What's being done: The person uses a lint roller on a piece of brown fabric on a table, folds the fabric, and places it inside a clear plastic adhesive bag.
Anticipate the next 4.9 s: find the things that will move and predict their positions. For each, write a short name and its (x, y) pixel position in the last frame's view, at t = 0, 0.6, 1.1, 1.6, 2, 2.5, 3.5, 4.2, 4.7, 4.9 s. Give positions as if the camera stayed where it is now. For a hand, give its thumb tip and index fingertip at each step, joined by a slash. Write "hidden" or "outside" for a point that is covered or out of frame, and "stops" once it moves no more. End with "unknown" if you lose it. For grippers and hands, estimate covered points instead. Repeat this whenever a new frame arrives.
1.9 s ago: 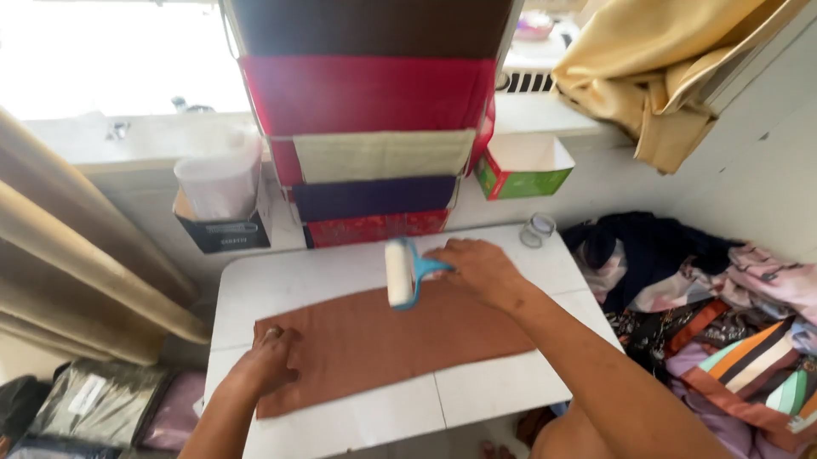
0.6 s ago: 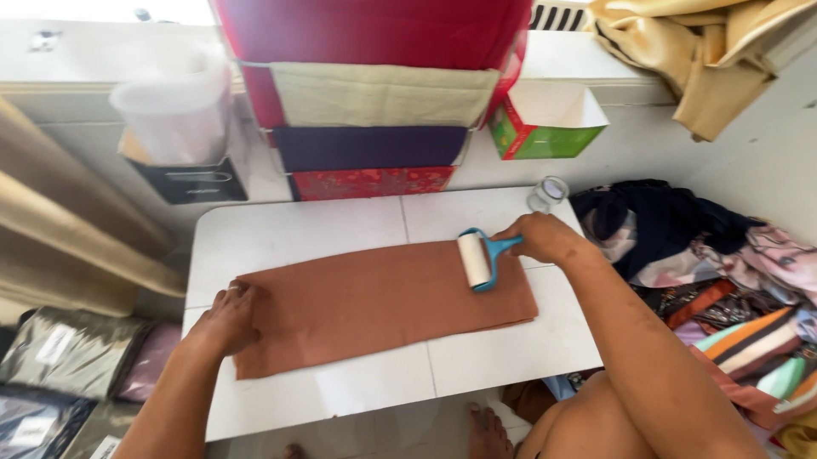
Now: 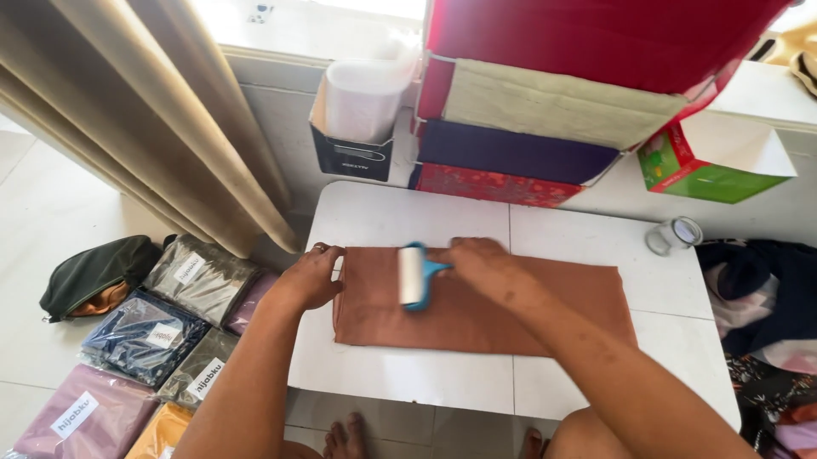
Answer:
blue lint roller: (419, 274) (384, 273) (433, 284) (646, 331) (516, 325) (343, 325) (652, 336) (764, 176) stops
left hand: (338, 284)/(342, 252) (332, 280)/(339, 244) (351, 319)/(352, 282) (337, 319)/(349, 287) (347, 288)/(345, 273) (332, 288)/(349, 265) (345, 320)/(352, 271) (461, 292)/(448, 254) (449, 309)/(431, 270) (449, 304)/(433, 268)
right hand: (437, 277)/(427, 264) (401, 275)/(395, 268) (459, 298)/(448, 277) (682, 344)/(663, 324) (546, 333)/(532, 316) (370, 332)/(353, 306) (676, 345)/(660, 321) (747, 177)/(794, 149) (590, 297)/(620, 296) (602, 304)/(606, 310)

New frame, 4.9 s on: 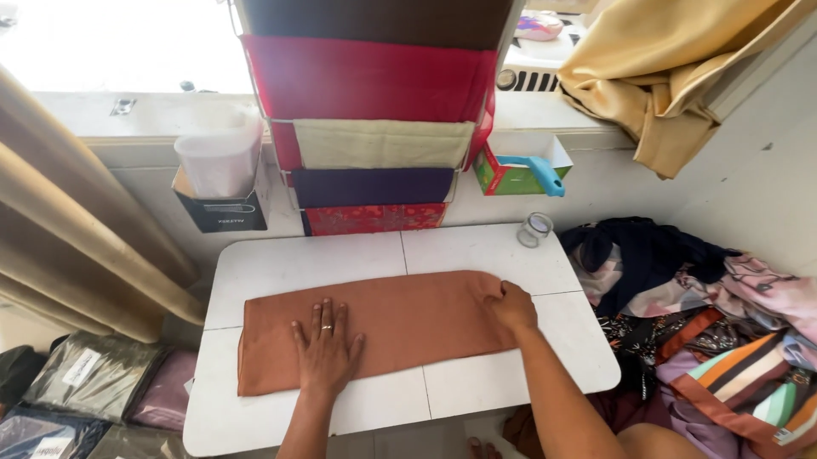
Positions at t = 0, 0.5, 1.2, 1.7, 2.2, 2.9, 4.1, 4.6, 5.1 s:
blue lint roller: (534, 170) (534, 170) (534, 170) (534, 170) (534, 170) (534, 170) (441, 321) (433, 315) (437, 326)
brown fabric: (380, 329) (411, 327) (393, 334) (383, 333) (387, 334) stops
left hand: (361, 335)/(341, 304) (422, 300)/(397, 277) (332, 274)/(348, 302) (346, 303)/(331, 295) (333, 344)/(290, 322) (395, 337)/(368, 299) (349, 379)/(350, 320) stops
right hand: (492, 300)/(497, 304) (520, 290)/(540, 263) (352, 317)/(377, 274) (414, 310)/(424, 287) (399, 337)/(412, 301) (401, 327)/(408, 279) (471, 326)/(458, 309) (467, 319)/(458, 316) (469, 330)/(461, 317)

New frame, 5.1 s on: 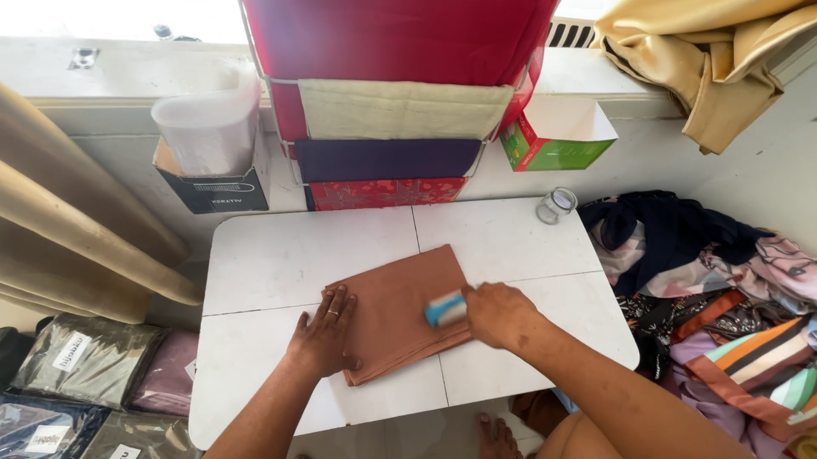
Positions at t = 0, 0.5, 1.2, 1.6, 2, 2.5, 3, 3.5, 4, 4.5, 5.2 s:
blue lint roller: (448, 309) (420, 337) (385, 345) (341, 356) (414, 280) (347, 303) (361, 298) (461, 267) (443, 274) (618, 98) (597, 150)
left hand: (359, 366)/(350, 297) (358, 373)/(346, 294) (343, 371)/(342, 296) (311, 346)/(313, 293) (308, 344)/(306, 295) (303, 326)/(306, 280) (334, 344)/(335, 318) (340, 336)/(338, 313) (347, 335)/(347, 310) (340, 303)/(345, 271) (355, 297)/(369, 289)
right hand: (484, 315)/(473, 299) (460, 323)/(427, 318) (410, 352)/(394, 337) (380, 343)/(360, 339) (450, 267)/(424, 264) (384, 290)/(363, 289) (401, 287)/(372, 278) (494, 268)/(478, 253) (466, 281)/(469, 274) (612, 148)/(631, 112) (418, 287)/(396, 238)

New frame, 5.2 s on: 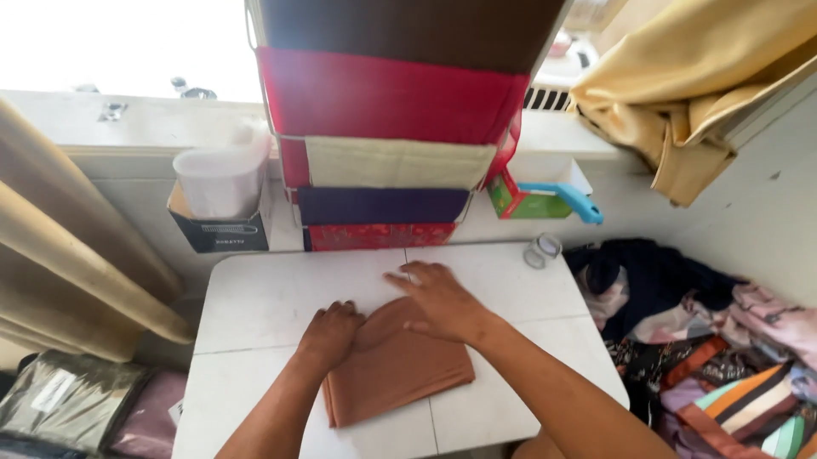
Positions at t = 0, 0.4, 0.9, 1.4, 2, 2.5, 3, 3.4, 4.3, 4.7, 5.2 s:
blue lint roller: (562, 198) (562, 198) (562, 198) (562, 198) (562, 198) (473, 221) (424, 309) (425, 328) (465, 352) (355, 399) (372, 360)
brown fabric: (396, 363) (396, 362) (388, 300) (395, 361) stops
left hand: (345, 335)/(360, 327) (343, 347)/(363, 329) (331, 344)/(336, 327) (330, 388)/(353, 356) (335, 338)/(342, 333) (350, 379)/(346, 342) (350, 401)/(345, 349) (348, 400)/(346, 350) (350, 413)/(345, 350) (308, 367)/(325, 339) (305, 361)/(317, 339)
right hand: (407, 325)/(387, 277) (445, 338)/(434, 327) (461, 318)/(452, 303) (451, 377)/(426, 335) (540, 185)/(578, 178) (502, 263)/(498, 226) (444, 327)/(440, 316) (448, 332)/(444, 323) (514, 344)/(481, 343) (405, 386)/(368, 393) (408, 346)/(375, 354)

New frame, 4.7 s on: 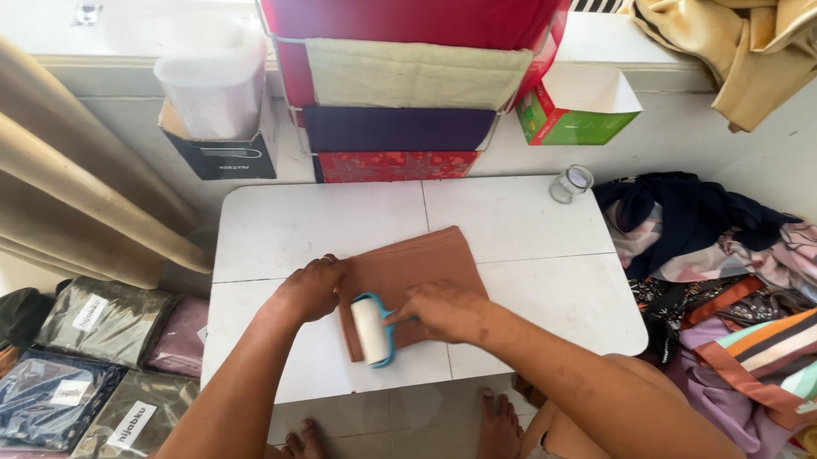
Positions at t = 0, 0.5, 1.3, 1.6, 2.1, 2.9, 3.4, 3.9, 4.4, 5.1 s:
blue lint roller: (375, 329) (392, 293) (393, 271) (484, 246) (649, 65) (609, 117) stops
brown fabric: (412, 288) (412, 288) (412, 288) (412, 288) (412, 288) (403, 297) (415, 297) (397, 303) (390, 311) (405, 293)
left hand: (328, 298)/(344, 272) (325, 292)/(336, 271) (340, 300)/(344, 277) (348, 302)/(351, 278) (363, 307)/(378, 274) (376, 291)/(384, 266) (435, 267)/(406, 242) (363, 261)/(351, 252) (383, 292)/(383, 267) (378, 284)/(367, 264)
right hand: (425, 318)/(388, 324) (429, 279)/(395, 287) (439, 256)/(404, 264) (525, 243)/(497, 241) (658, 114)/(668, 73) (447, 277)/(472, 256) (461, 270)/(460, 260) (388, 286)/(391, 272) (401, 282)/(398, 262) (403, 295)/(414, 263)

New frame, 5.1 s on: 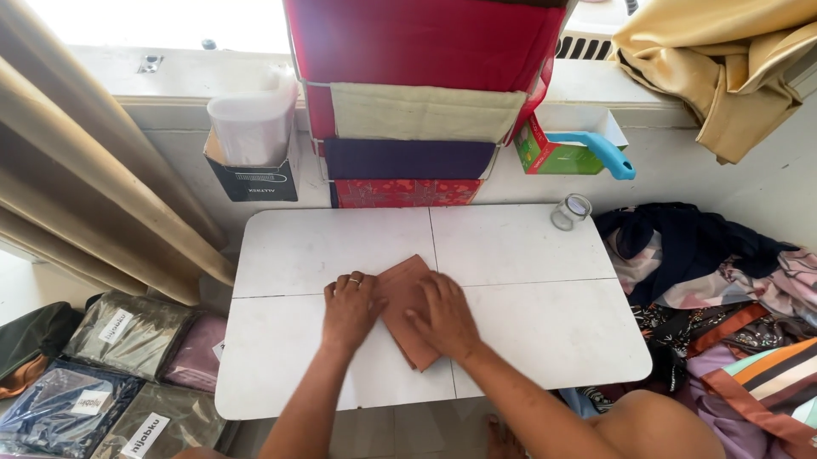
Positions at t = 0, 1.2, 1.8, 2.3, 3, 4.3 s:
blue lint roller: (595, 147) (595, 147) (584, 112) (455, 318) (418, 276) (438, 329)
brown fabric: (408, 311) (429, 316) (418, 311) stops
left hand: (383, 302)/(373, 284) (390, 313)/(405, 285) (405, 350)/(399, 309) (420, 346)/(389, 303) (419, 349)/(387, 297) (371, 333)/(388, 302)
right hand: (407, 312)/(418, 282) (421, 298)/(420, 263) (605, 133)/(612, 112) (480, 314)/(477, 307) (440, 282)/(428, 268) (460, 336)/(454, 326)

